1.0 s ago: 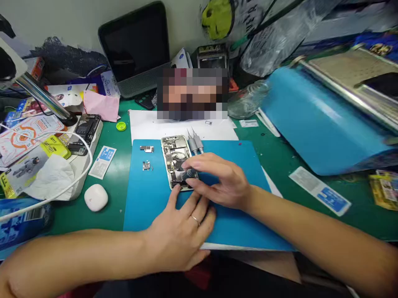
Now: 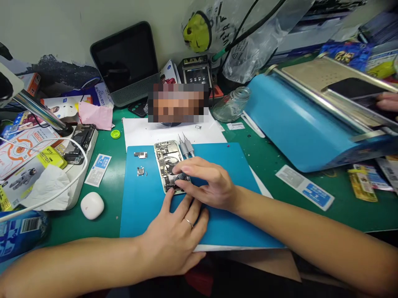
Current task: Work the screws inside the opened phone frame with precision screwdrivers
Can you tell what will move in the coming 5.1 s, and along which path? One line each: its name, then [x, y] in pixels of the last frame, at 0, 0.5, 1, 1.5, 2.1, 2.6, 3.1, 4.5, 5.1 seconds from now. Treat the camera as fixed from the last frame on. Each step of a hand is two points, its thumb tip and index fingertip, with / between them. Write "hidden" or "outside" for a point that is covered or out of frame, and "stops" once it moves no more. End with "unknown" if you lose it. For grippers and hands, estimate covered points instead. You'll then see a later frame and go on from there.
right hand: [179, 182]/[180, 173] [181, 182]/[180, 175] [178, 184]/[180, 174] [177, 185]/[181, 175] [182, 181]/[180, 173] [179, 184]/[178, 172] [181, 181]/[176, 173] [180, 185]/[178, 171] [182, 182]/[183, 165]

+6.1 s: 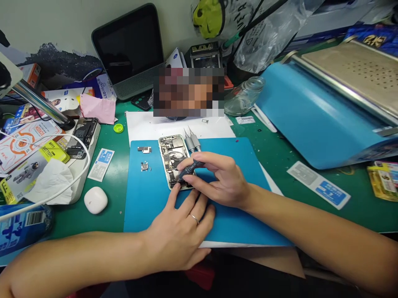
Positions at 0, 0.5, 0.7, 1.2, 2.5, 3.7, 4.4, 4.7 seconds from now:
dark gray precision screwdriver: [187, 171] [189, 166] [189, 166] [189, 164] [195, 160] [195, 159] [180, 169] [176, 171]
right hand: [186, 179]/[187, 158] [187, 175]/[191, 151] [187, 174]/[191, 152] [187, 174]/[190, 151] [190, 169]/[199, 146] [192, 167]/[200, 146] [178, 175]/[177, 159] [176, 177]/[175, 161]

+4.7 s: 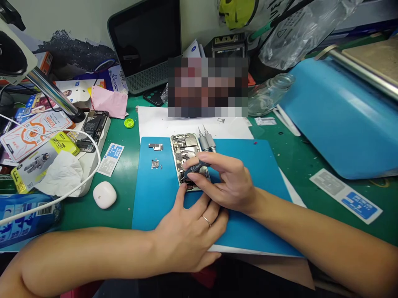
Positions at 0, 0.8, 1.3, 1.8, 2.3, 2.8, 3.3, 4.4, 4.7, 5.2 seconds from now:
right hand: [191, 175]/[195, 158] [188, 175]/[194, 165] [190, 174]/[192, 165] [188, 177]/[193, 167] [188, 175]/[193, 166] [191, 174]/[194, 164] [184, 177]/[193, 165] [187, 177]/[194, 163] [191, 174]/[195, 161] [190, 174]/[194, 152]

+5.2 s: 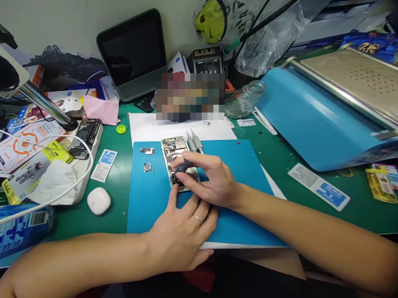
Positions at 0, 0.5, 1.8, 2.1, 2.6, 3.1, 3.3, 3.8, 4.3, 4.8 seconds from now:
dark gray precision screwdriver: [182, 168] [186, 164] [191, 151] [196, 150] [194, 151] [222, 142] [262, 130] [235, 156] [207, 154] [206, 153]
right hand: [179, 176]/[179, 156] [183, 171]/[187, 150] [185, 157]/[191, 138] [188, 155]/[197, 135] [188, 157]/[195, 137] [201, 146]/[216, 125] [238, 132]/[240, 120] [219, 166]/[213, 153] [216, 156]/[201, 149] [213, 155]/[204, 146]

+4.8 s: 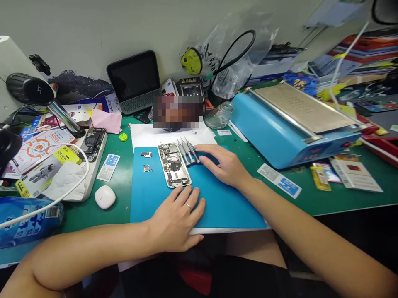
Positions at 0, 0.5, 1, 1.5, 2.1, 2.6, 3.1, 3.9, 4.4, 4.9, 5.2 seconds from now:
silver precision screwdriver: [188, 150] [188, 150] [188, 150] [188, 150] [188, 150] [188, 150] [188, 150] [188, 150] [190, 150] [194, 153] [203, 140]
right hand: [201, 157]/[193, 150] [186, 136]/[183, 128] [197, 136]/[189, 133] [199, 151]/[192, 156] [195, 154]/[190, 158] [195, 156]/[190, 160] [194, 156]/[191, 160] [196, 158]/[191, 161] [195, 158]/[191, 162] [196, 154]/[190, 157] [198, 143]/[194, 144]

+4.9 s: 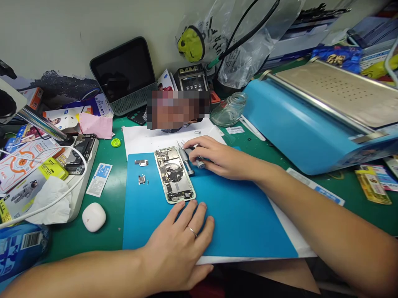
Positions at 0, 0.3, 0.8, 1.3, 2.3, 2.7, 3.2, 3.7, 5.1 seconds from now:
silver precision screwdriver: [197, 161] [207, 146] [211, 150] [203, 153] [205, 151] [210, 142] [209, 141] [205, 145] [204, 145]
right hand: [200, 161]/[192, 165] [201, 149]/[196, 150] [206, 148]/[198, 152] [201, 152]/[194, 155] [200, 152]/[193, 153] [202, 149]/[199, 133] [205, 149]/[203, 132] [199, 151]/[193, 137] [196, 153]/[194, 131]

